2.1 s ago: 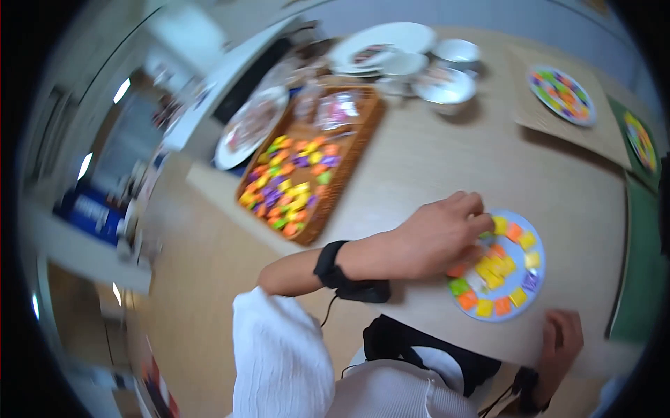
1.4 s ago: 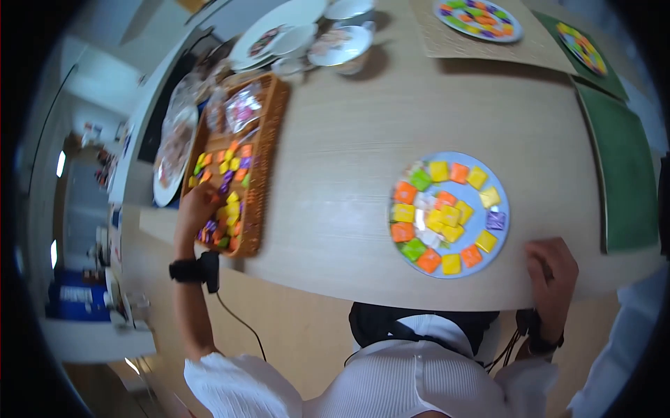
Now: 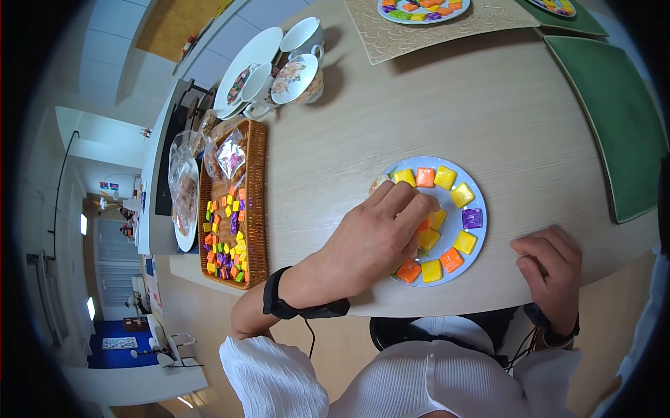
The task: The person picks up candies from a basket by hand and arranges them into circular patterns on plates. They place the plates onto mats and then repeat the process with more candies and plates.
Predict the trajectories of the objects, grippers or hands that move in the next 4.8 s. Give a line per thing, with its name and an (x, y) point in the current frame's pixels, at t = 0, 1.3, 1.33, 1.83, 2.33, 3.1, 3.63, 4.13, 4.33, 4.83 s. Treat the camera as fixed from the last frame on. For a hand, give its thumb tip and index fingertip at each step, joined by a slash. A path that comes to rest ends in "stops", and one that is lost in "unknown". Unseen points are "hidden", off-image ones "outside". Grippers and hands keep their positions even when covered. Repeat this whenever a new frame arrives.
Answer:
pair of purple wrapped candies: hidden (232, 220) (234, 219) (349, 216) (426, 214) (430, 205) (423, 224) (423, 224) stops
left hand: (409, 234)/(427, 210) (241, 224)/(235, 210) (241, 225)/(235, 212) (331, 224)/(351, 203) (407, 219)/(438, 204) (419, 240)/(440, 220) (417, 247)/(432, 205) (419, 250)/(436, 198) (417, 249)/(437, 203) (419, 248)/(442, 207)

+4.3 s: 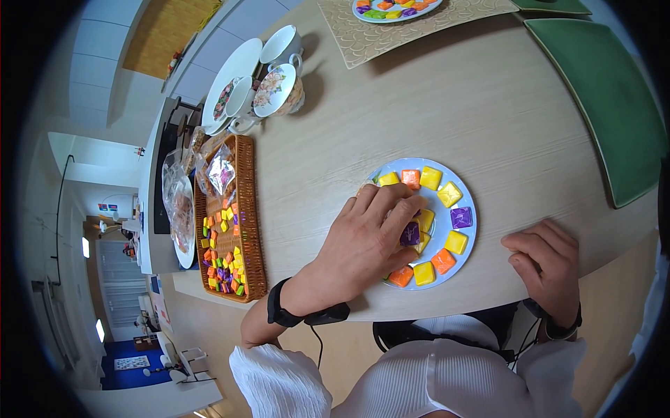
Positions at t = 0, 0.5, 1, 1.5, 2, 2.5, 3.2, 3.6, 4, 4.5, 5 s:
small light blue floral plate: (415, 224) (415, 224) (415, 224) (411, 223) (457, 205) (633, 115) (628, 105) stops
pair of purple wrapped candies: (410, 230) (412, 232) (408, 225) (408, 228) (463, 207) (646, 115) (636, 103) (635, 100) (643, 103) (643, 103) hidden
left hand: (407, 252)/(422, 205) (409, 251)/(428, 209) (346, 259)/(331, 203) (342, 268)/(348, 234) (371, 267)/(382, 213) (612, 108)/(599, 94) (613, 94)/(598, 79) (614, 91)/(600, 72) (605, 102)/(600, 73) (462, 348)/(513, 320) (245, 272)/(233, 252)
right hand: (512, 257)/(512, 242) (512, 257)/(511, 243) (517, 254)/(512, 243) (484, 209)/(472, 195) (526, 182)/(516, 176) unknown

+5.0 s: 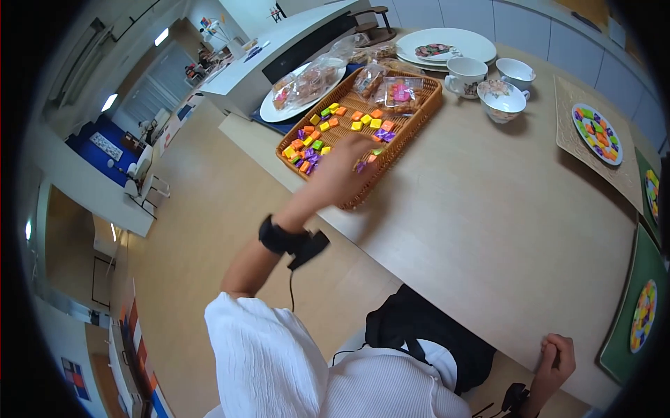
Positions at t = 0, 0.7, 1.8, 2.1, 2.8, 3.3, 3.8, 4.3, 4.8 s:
handful of colorful wrapped candies: (353, 160) (353, 160) (340, 166) (342, 164) (338, 162) (340, 162) (330, 152) (409, 137) (570, 235)
green wrapped candy: hidden hidden hidden hidden hidden hidden hidden (397, 172) (462, 192)
left hand: (377, 175)/(383, 151) (356, 181)/(369, 154) (357, 174)/(359, 157) (353, 173)/(354, 156) (350, 169)/(348, 154) (348, 167)/(346, 155) (344, 156)/(339, 142) (433, 116)/(437, 108) (582, 227)/(580, 232)
right hand: (553, 344)/(550, 340) (548, 336)/(546, 334) (552, 333)/(549, 330) (547, 331)/(546, 326) (545, 331)/(544, 326) (545, 335)/(545, 329) (545, 334)/(544, 329) (541, 332)/(542, 325) (554, 265)/(549, 249)

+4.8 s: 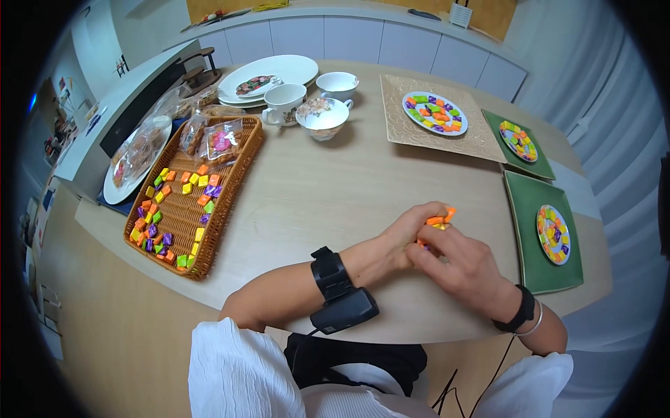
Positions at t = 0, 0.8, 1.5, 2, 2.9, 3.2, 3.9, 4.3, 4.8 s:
handful of colorful wrapped candies: (434, 227) (396, 243) (403, 245) (405, 246) (413, 260) (410, 274) (409, 276) (410, 277) (411, 290)
orange wrapped candy: hidden (396, 245) (536, 272) stops
green wrapped candy: (297, 235) (396, 225) (541, 261) (545, 280) (540, 277) stops
orange wrapped candy: hidden hidden (421, 243) (419, 244) (429, 263) (468, 271) (532, 283) stops
left hand: (446, 212)/(446, 216) (410, 210)/(419, 224) (413, 218)/(426, 230) (412, 219)/(427, 231) (422, 233)/(438, 250) (425, 249)/(433, 271) (428, 252)/(439, 272) (430, 252)/(439, 274) (433, 273)/(440, 290)
right hand: (429, 260)/(416, 250) (399, 240)/(397, 218) (540, 268)/(544, 255) (546, 288)/(550, 277) (526, 269)/(530, 256) (431, 293)/(440, 277) (535, 286)/(538, 279) (534, 283)/(538, 280) (463, 292)/(463, 265)

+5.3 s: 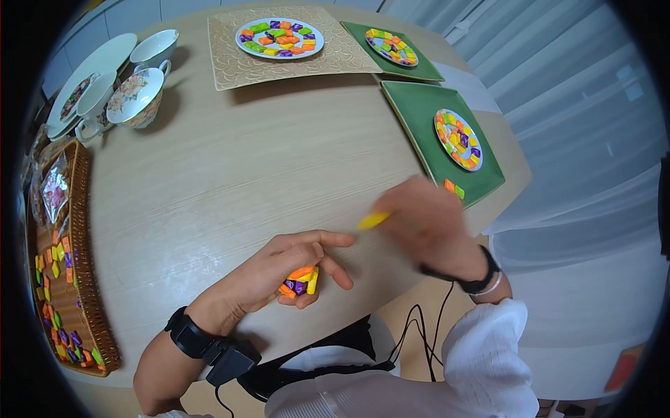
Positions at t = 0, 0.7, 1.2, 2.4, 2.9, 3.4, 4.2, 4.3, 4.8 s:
handful of colorful wrapped candies: (299, 282) (303, 279) (293, 257) (265, 234) (287, 211) (336, 188) (327, 209) (328, 214) (520, 139)
yellow wrapped candy: (373, 220) (458, 190) stops
yellow wrapped candy: hidden hidden hidden hidden (316, 240) (315, 248) (296, 224) (299, 227) (509, 138)
orange wrapped candy: hidden hidden hidden hidden (273, 209) (323, 164) (311, 205) (312, 214) (525, 133)
left hand: (317, 253)/(351, 251) (318, 245)/(349, 252) (286, 207)/(322, 236) (242, 190)/(296, 200) (257, 190)/(323, 212) (309, 229)/(334, 232) (302, 217)/(301, 197) (308, 219)/(307, 202) (316, 227)/(333, 238)
right hand: (384, 218)/(382, 208) (466, 189)/(464, 184) (340, 283)/(318, 255) (277, 238)/(257, 220) (285, 223)/(272, 201) (331, 160)/(306, 173) (310, 217)/(302, 219) (314, 226)/(304, 225) (517, 140)/(510, 138)

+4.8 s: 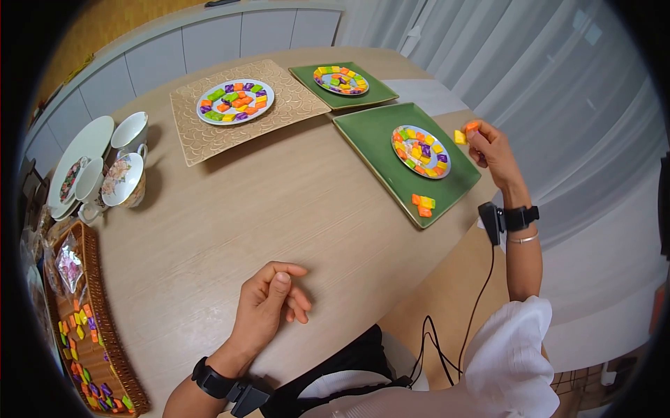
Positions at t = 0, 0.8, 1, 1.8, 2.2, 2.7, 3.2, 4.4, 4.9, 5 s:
handful of colorful wrapped candies: (471, 134) (473, 166) (471, 165) (473, 165) (478, 161) (480, 166) (488, 160) (476, 166) stops
yellow wrapped candy: (460, 137) (461, 174) stops
orange wrapped candy: (472, 126) (470, 164) (464, 166) stops
right hand: (468, 135)/(461, 136) (471, 168)/(470, 165) (468, 166)/(467, 164) (464, 161)/(473, 166) (469, 163)/(472, 162) (473, 173)/(475, 170) (474, 162)/(473, 164) (471, 152)/(464, 148) (469, 164)/(467, 163) (468, 165)/(467, 165)

